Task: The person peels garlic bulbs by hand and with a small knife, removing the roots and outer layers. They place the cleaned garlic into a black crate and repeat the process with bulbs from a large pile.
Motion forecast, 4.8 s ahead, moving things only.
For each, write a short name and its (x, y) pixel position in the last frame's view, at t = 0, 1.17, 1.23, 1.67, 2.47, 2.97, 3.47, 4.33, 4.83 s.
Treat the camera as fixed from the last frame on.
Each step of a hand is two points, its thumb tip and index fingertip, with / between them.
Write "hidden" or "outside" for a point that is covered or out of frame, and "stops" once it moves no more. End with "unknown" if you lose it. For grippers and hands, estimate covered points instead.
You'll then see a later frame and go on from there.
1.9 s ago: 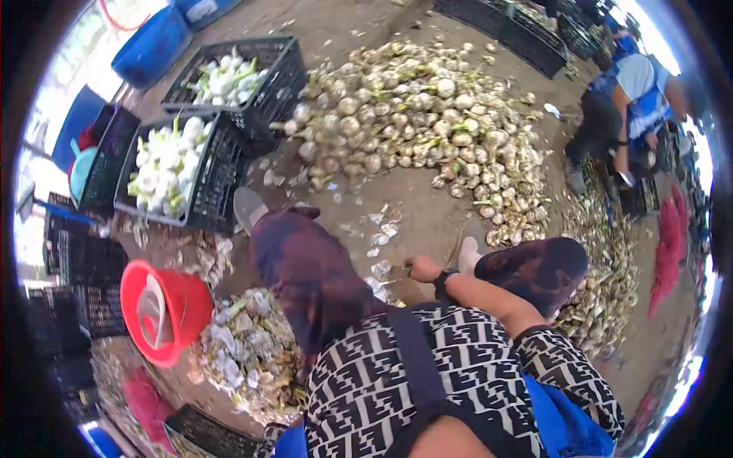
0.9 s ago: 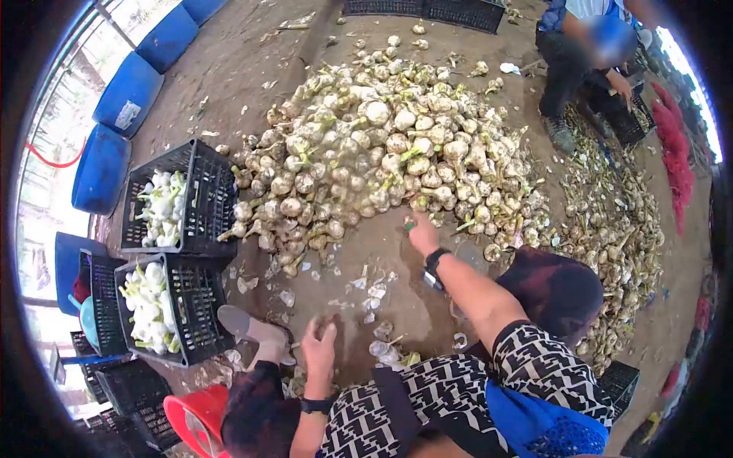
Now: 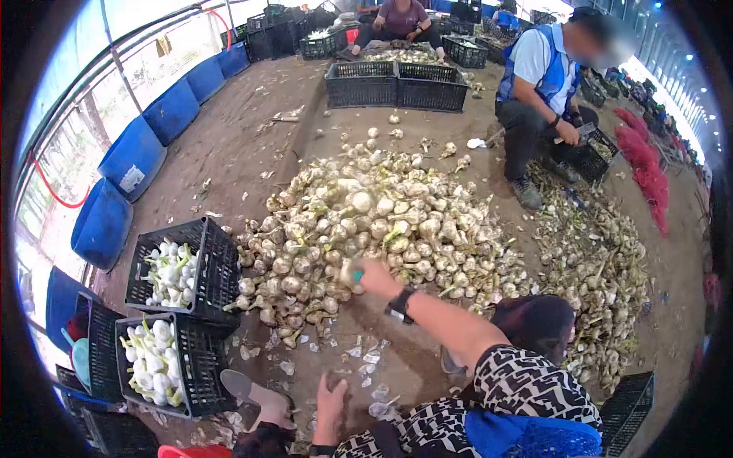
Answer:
small knife: hidden (368, 402) (368, 400) (370, 401) (381, 387) (395, 400) (350, 417) (373, 387) (382, 372)
garlic bulb: (352, 274) (351, 406) (351, 405) (350, 408) (351, 413) (331, 417) (334, 418) (314, 403) hidden
left hand: (346, 384)/(334, 371) (365, 416)/(341, 393) (365, 416)/(342, 393) (345, 412)/(346, 396) (334, 415)/(345, 402) (313, 416)/(327, 405) (328, 418)/(336, 407) (314, 400)/(315, 391) (259, 388)/(265, 383)
right hand: (352, 278)/(351, 273) (360, 401)/(362, 404) (359, 401)/(364, 404) (361, 406)/(360, 400) (366, 388)/(362, 389) (389, 383)/(384, 373) (357, 411)/(355, 408) (370, 388)/(370, 383) (385, 375)/(382, 373)

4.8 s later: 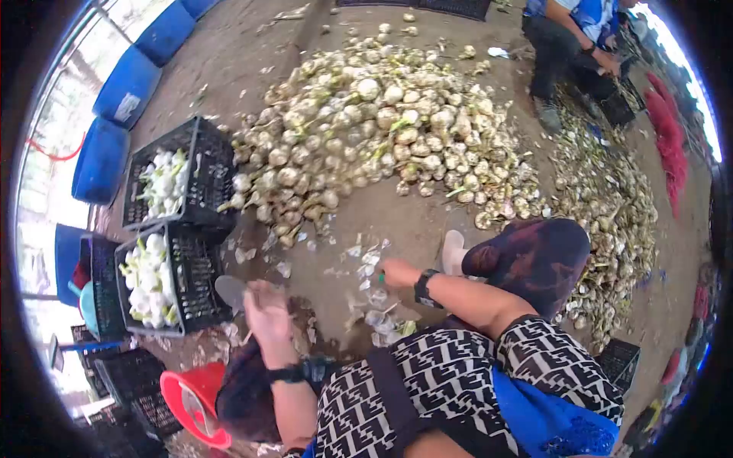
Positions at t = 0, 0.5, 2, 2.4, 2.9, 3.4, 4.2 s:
small knife: (380, 275) hidden (362, 302) (358, 311) (390, 237) (333, 306) (353, 299)
garlic bulb: hidden (445, 136) (338, 304) (333, 308) (320, 313) (315, 301) (335, 313)
left hand: (246, 292)/(252, 286) (336, 277)/(340, 273) (311, 296)/(341, 287) (322, 306)/(333, 287) (296, 314)/(323, 299) (303, 301)/(315, 290) (329, 313)/(340, 295)
right hand: (382, 279)/(380, 277) (435, 144)/(442, 137) (354, 301)/(345, 296) (346, 314)/(336, 306) (375, 239)/(376, 243) (342, 303)/(341, 297) (347, 308)/(337, 295)

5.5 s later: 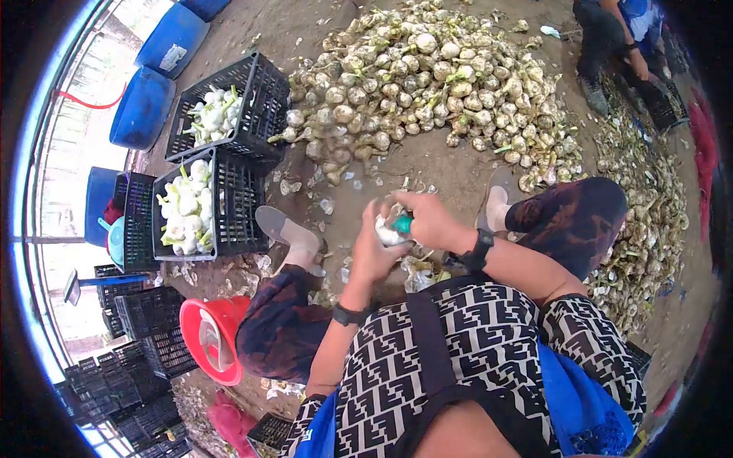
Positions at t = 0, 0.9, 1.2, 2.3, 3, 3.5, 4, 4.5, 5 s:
small knife: (397, 220) hidden hidden (401, 219) (402, 224) (443, 171) (383, 222) stops
garlic bulb: hidden hidden hidden (385, 222) (378, 224) (374, 242) (365, 226) (366, 230) (370, 231)
left hand: (402, 243)/(377, 201) (189, 234)/(200, 218) (301, 203)/(307, 201) (391, 237)/(376, 207) (359, 220)/(378, 210) (357, 241)/(372, 219) (350, 222)/(365, 213) (353, 224)/(368, 216) (359, 228)/(375, 222)
right hand: (393, 220)/(389, 210) (439, 244)/(434, 229) (439, 242)/(437, 229) (396, 222)/(394, 217) (393, 223)/(386, 221) (431, 165)/(418, 166) (387, 219)/(385, 212) stops

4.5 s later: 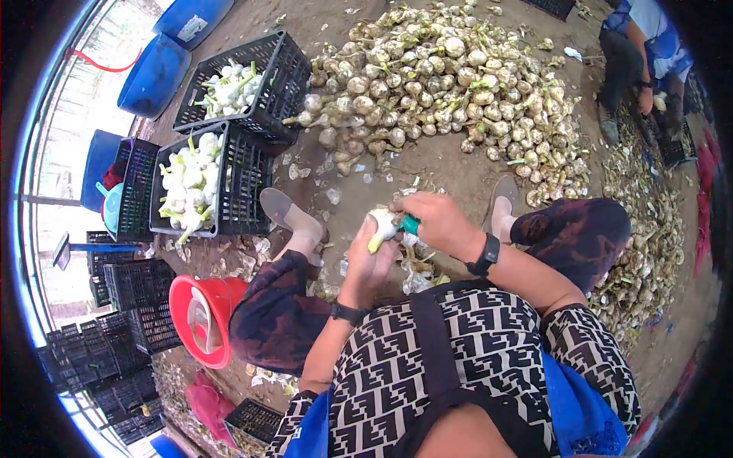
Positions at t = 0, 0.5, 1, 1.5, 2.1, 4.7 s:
small knife: (402, 221) (406, 218) (411, 208) (413, 219) (408, 230) hidden
left hand: (368, 217)/(385, 211) (375, 222)/(390, 217) (379, 224)/(395, 217) (380, 225)/(391, 214) (381, 224)/(396, 219) (397, 191)/(398, 185)
right hand: (407, 218)/(406, 209) (410, 219)/(404, 210) (416, 209)/(411, 201) (417, 219)/(407, 208) (413, 228)/(413, 222) (480, 148)/(481, 148)

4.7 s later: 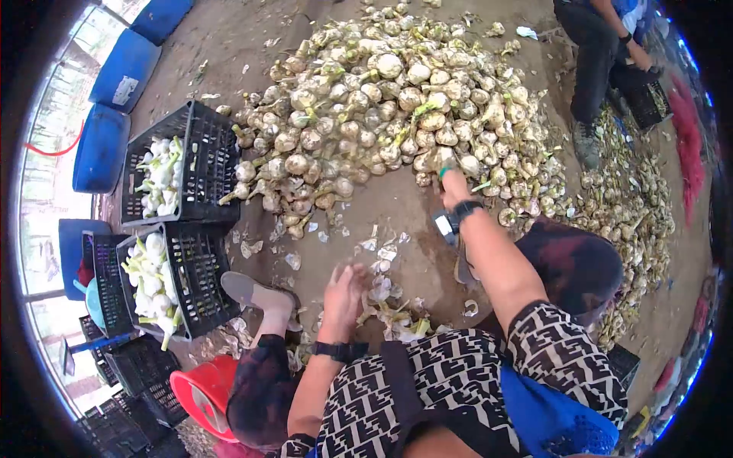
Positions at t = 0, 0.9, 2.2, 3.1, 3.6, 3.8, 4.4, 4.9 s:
small knife: hidden (377, 314) (422, 234) (364, 290) (357, 335) (359, 313) (358, 331) (363, 348)
garlic bulb: (444, 160) (351, 323) (346, 334) (361, 339) (342, 319) (343, 319) (343, 315) (311, 312)
left hand: (350, 271)/(350, 260) (367, 342)/(331, 317) (338, 347)/(349, 319) (349, 349)/(359, 316) (358, 331)/(320, 300) (363, 336)/(329, 298) (351, 330)/(321, 303) (334, 322)/(302, 301)
right hand: (438, 182)/(439, 180) (366, 315)/(366, 316) (415, 227)/(406, 223) (370, 288)/(369, 284) (357, 332)/(351, 317) (354, 317)/(348, 307) (350, 331)/(336, 308) (345, 352)/(339, 346)

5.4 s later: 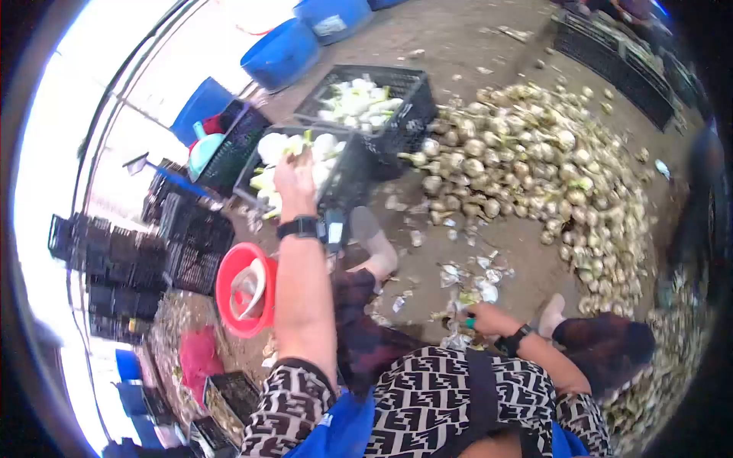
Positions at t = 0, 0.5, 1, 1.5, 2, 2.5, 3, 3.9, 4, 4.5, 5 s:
small knife: (467, 319) (496, 291) (496, 283) (495, 272) (487, 284) (495, 285) (510, 269) (483, 285) (492, 273) (498, 282) (469, 295)
garlic bulb: hidden hidden (575, 217) (480, 259) (474, 279) (474, 279) (476, 293) (466, 283) (474, 298) (471, 280) (463, 283)
left hand: (290, 152)/(291, 146) (460, 281)/(461, 286) (470, 270)/(473, 268) (479, 268)/(469, 249) (475, 294)/(473, 261) (464, 268)/(479, 267) (464, 293)/(479, 277) (463, 275)/(474, 276) (469, 286)/(477, 288) (472, 296)/(466, 258) (458, 292)/(466, 265)
right hand: (466, 322)/(459, 315) (496, 295)/(493, 292) (580, 214)/(578, 216) (490, 267)/(483, 262) (481, 280)/(482, 282) (491, 281)/(488, 269) (512, 270)/(513, 255) (492, 285)/(493, 279) (501, 272)/(501, 267) (505, 288)/(497, 276) (476, 301)/(479, 291)

